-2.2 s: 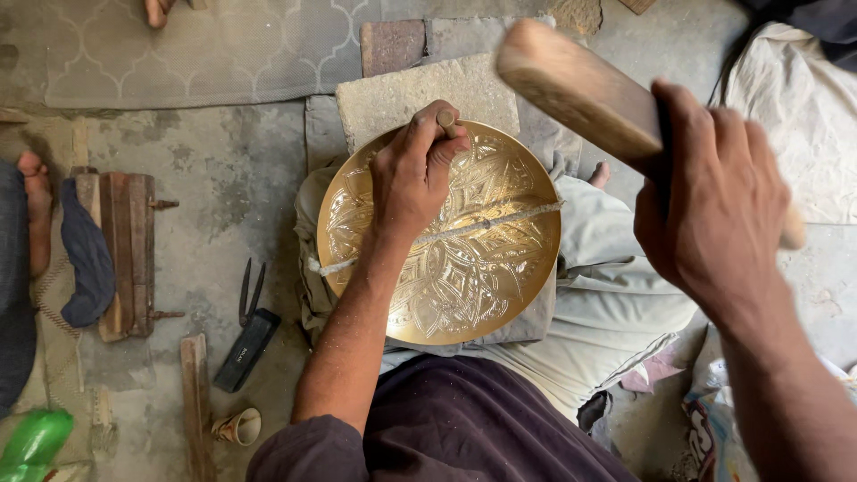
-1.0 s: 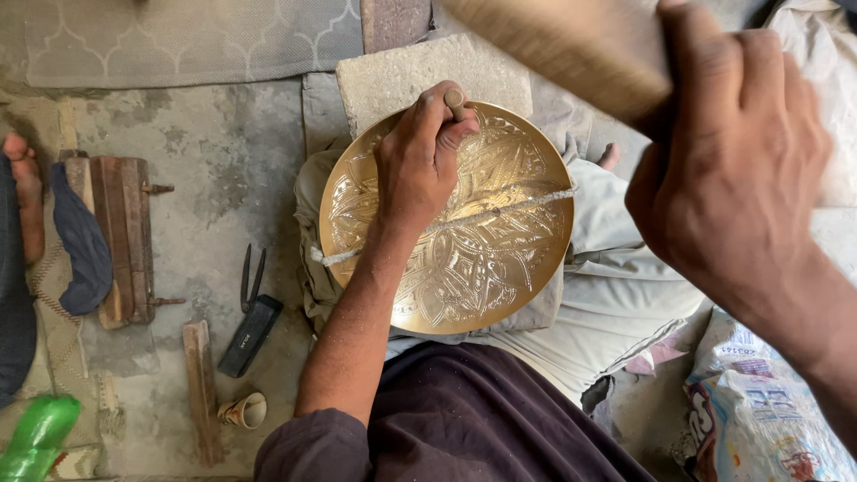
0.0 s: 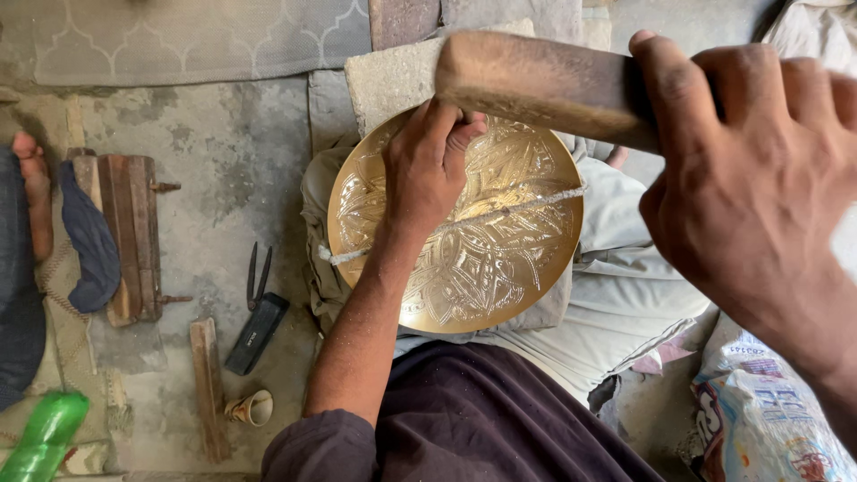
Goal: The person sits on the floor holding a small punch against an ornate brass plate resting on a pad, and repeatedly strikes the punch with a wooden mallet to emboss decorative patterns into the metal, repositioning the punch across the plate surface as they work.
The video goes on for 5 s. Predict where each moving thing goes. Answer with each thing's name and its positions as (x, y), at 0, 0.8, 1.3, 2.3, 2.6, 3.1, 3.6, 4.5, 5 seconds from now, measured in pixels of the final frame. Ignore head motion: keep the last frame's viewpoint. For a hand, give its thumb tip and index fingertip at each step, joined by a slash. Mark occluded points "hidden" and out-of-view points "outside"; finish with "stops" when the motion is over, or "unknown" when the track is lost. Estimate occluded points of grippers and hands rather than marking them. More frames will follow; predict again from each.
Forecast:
wooden mallet bar: (649, 104) (640, 78) (620, 77) (614, 75) (654, 90) (639, 98) (640, 94) (647, 79) (641, 76)
left hand: (483, 118)/(474, 112) (480, 113)/(467, 105) (478, 116)/(466, 109) (473, 117)/(457, 106) (473, 114)/(463, 112) (470, 120)/(461, 117) (472, 122)/(460, 116) (473, 115)/(463, 100) (475, 115)/(464, 109)
right hand: (690, 125)/(670, 72) (693, 93)/(671, 17) (675, 96)/(648, 40) (692, 112)/(650, 44) (668, 92)/(636, 42) (670, 125)/(637, 44) (682, 125)/(648, 38) (680, 93)/(642, 10) (675, 84)/(636, 11)

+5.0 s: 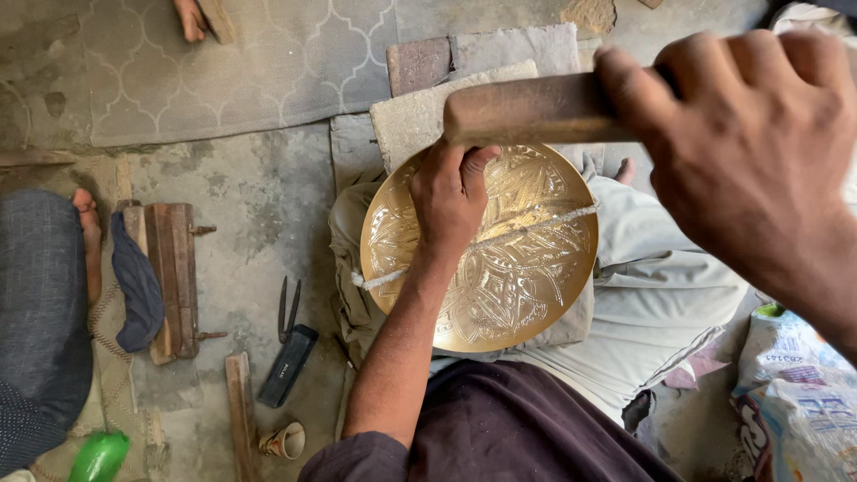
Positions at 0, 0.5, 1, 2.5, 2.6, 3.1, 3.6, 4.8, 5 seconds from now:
wooden mallet bar: (643, 104) (647, 103) (652, 97) (700, 66) (668, 97) (649, 98) (663, 108) (569, 363) (569, 363)
small metal punch: hidden hidden (476, 140) (475, 143) (475, 142) (477, 139) (478, 135) (342, 275) (336, 286)
left hand: (492, 146)/(482, 142) (493, 147)/(482, 141) (496, 144)/(488, 140) (496, 142)/(482, 138) (499, 144)/(489, 131) (495, 137)/(484, 128) (501, 138)/(491, 137) (360, 281)/(346, 260) (356, 294)/(346, 272)
right hand: (674, 109)/(632, 53) (689, 111)/(633, 50) (697, 102)/(651, 54) (743, 127)/(700, 61) (726, 122)/(677, 60) (710, 128)/(651, 74) (704, 107)/(650, 70) (592, 225)/(593, 219) (589, 250)/(591, 248)

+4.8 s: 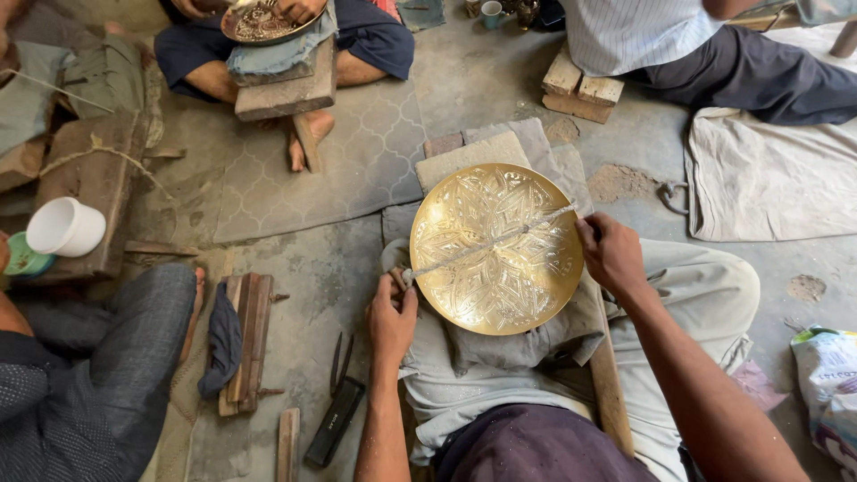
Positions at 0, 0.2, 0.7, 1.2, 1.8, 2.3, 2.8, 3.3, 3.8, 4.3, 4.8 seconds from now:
wooden mallet bar: (607, 379) (607, 379) (607, 379) (605, 370) (680, 269) (590, 167) (513, 143) (507, 138) (548, 121) (549, 124) (556, 130)
small metal punch: (399, 280) (395, 283) (398, 282) (378, 280) (450, 189) (456, 194) hidden hidden hidden hidden hidden
knotted white rope: (491, 242) (499, 253) (501, 246) (509, 244) stops
left hand: (412, 283)/(402, 270) (410, 288)/(402, 275) (419, 288)/(407, 275) (399, 279)/(384, 268) (469, 179)/(456, 178) (468, 185)/(458, 184) (468, 198)/(458, 182) (472, 190)/(461, 182) (470, 191)/(468, 190) (477, 176)/(471, 177) (481, 183)/(476, 188)
right hand: (571, 209)/(576, 215) (578, 235)/(583, 243) (588, 202)/(581, 190) (602, 269)/(605, 261) (662, 238)/(673, 228) (576, 161)/(560, 119) (505, 146)/(477, 129) (519, 152)/(481, 128) (522, 126)/(506, 117) (557, 125)/(541, 120) (573, 131)/(561, 126)

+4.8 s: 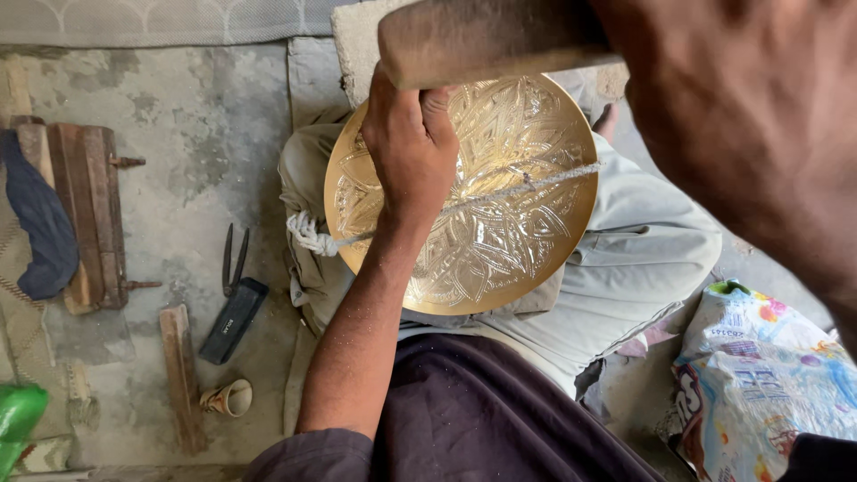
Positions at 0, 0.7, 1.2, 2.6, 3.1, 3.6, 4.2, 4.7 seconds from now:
wooden mallet bar: (623, 20) (606, 39) (681, 49) (707, 129) (666, 105) (701, 86) (670, 62) (663, 103)
small metal punch: hidden hidden (462, 57) hidden hidden hidden (464, 46) (383, 127)
left hand: (445, 76)/(434, 80) (464, 73)/(445, 85) (475, 74)/(464, 45) unknown
right hand: (660, 48)/(642, 28) (628, 44)/(638, 57) (691, 84)/(696, 62) (700, 157)/(712, 111) (698, 130)/(695, 92) (697, 119)/(699, 79) (695, 108)/(684, 49) (698, 149)/(696, 85)

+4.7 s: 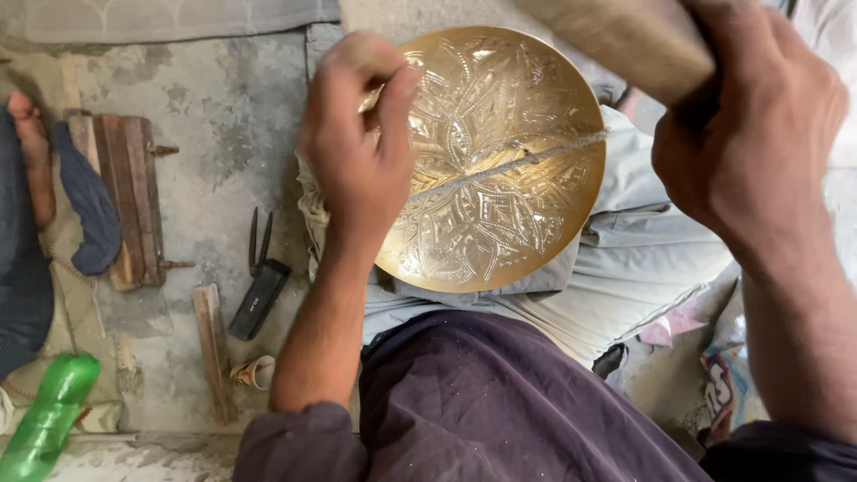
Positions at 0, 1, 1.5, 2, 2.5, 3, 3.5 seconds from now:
wooden mallet bar: (669, 60) (695, 205) outside outside outside outside (660, 0)
small metal punch: (374, 94) (402, 46) (439, 25) (434, 25) (433, 28) (433, 31) hidden
left hand: (419, 76)/(404, 59) (434, 54)/(413, 37) (467, 42)/(445, 16) (466, 43)/(444, 32) (458, 47)/(435, 27) (460, 47)/(439, 37) (457, 44)/(443, 34)
right hand: (711, 109)/(704, 37) (656, 227)/(686, 205) (739, 20)/outside outside (716, 0)/outside (717, 14)/outside (713, 43)/(697, 11)

